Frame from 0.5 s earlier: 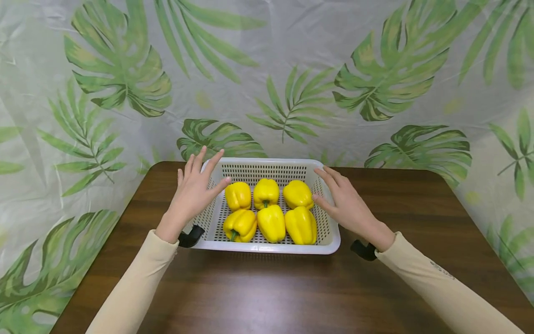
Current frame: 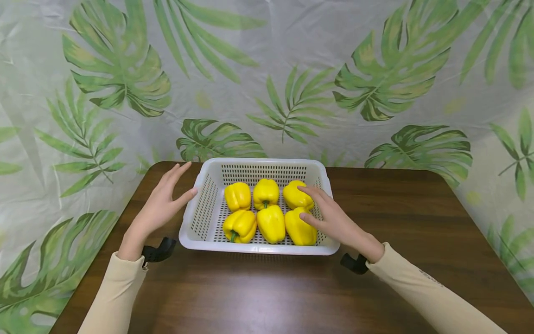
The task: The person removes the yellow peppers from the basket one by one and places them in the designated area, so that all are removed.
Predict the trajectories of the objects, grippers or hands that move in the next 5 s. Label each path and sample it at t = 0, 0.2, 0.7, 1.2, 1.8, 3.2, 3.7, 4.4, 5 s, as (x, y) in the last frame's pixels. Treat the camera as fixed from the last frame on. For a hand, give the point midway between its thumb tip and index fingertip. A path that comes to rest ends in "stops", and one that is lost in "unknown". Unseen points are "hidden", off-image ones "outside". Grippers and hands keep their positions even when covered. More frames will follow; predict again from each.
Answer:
yellow bell pepper: (300, 226) (300, 226) (300, 226) (296, 227) (291, 229) (302, 204) (315, 197) (333, 191) (349, 187)
left hand: (199, 177) (196, 185) (205, 195) stops
right hand: (302, 201) (299, 206) (296, 215) (295, 220) (292, 223) (307, 199) (321, 189) (341, 181) (358, 178)

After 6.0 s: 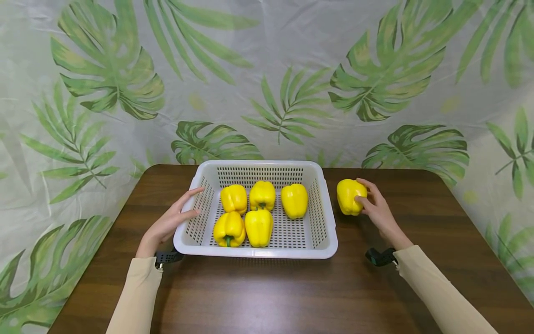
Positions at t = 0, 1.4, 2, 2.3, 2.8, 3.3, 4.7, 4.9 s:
right hand: (360, 186) (364, 189) (371, 183) (368, 181) (350, 181) (326, 190) (263, 217) (262, 219)

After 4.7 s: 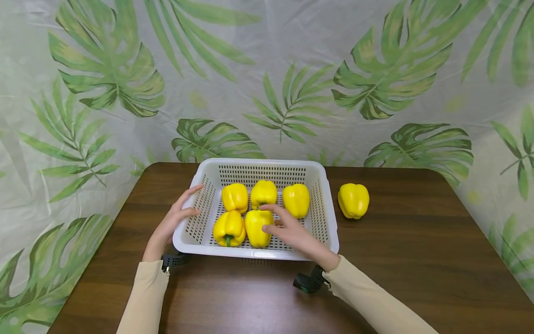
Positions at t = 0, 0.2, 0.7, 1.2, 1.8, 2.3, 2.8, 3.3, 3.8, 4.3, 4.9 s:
yellow bell pepper: (259, 228) (259, 228) (258, 228) (254, 231) (257, 227) (261, 222) (264, 218) (273, 216) (286, 212) (299, 207) (318, 202)
right hand: (265, 216) (263, 218) (262, 220) (259, 228) (261, 222) (265, 214) (270, 211) (279, 209) (293, 205) (308, 201) (328, 196)

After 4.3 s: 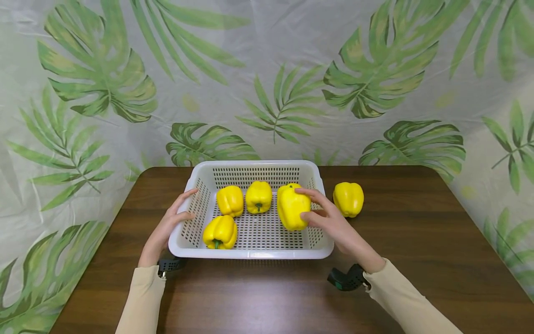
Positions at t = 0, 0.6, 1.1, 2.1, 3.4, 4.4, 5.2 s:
yellow bell pepper: (294, 207) (312, 202) (328, 198) (360, 196) (383, 199) (376, 201) (376, 201)
right hand: (301, 201) (321, 196) (338, 190) (368, 187) (391, 191) (383, 192) (392, 188)

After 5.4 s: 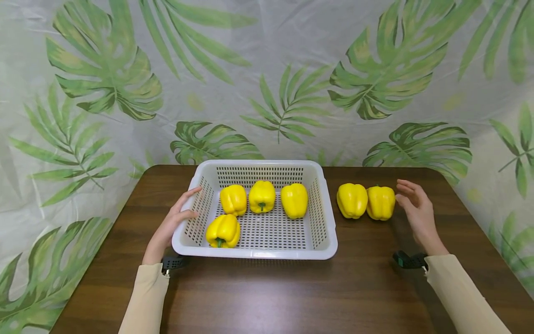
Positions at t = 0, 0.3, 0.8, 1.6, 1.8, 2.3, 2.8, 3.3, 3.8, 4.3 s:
right hand: (398, 187) (392, 182) (367, 176) (329, 169) (320, 170) (303, 173) (295, 178) (291, 188) (290, 193) (288, 196)

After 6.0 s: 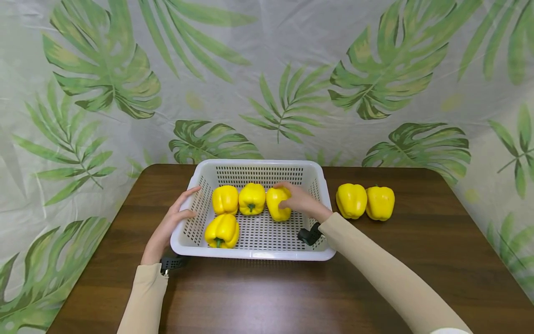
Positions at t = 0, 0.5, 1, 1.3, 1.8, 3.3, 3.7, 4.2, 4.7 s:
yellow bell pepper: (279, 204) (278, 205) (276, 200) (276, 198) (282, 191) (322, 184) (337, 184) (357, 183) (378, 185)
right hand: (280, 196) (279, 197) (277, 189) (276, 189) (284, 181) (326, 173) (342, 173) (363, 171) (385, 174)

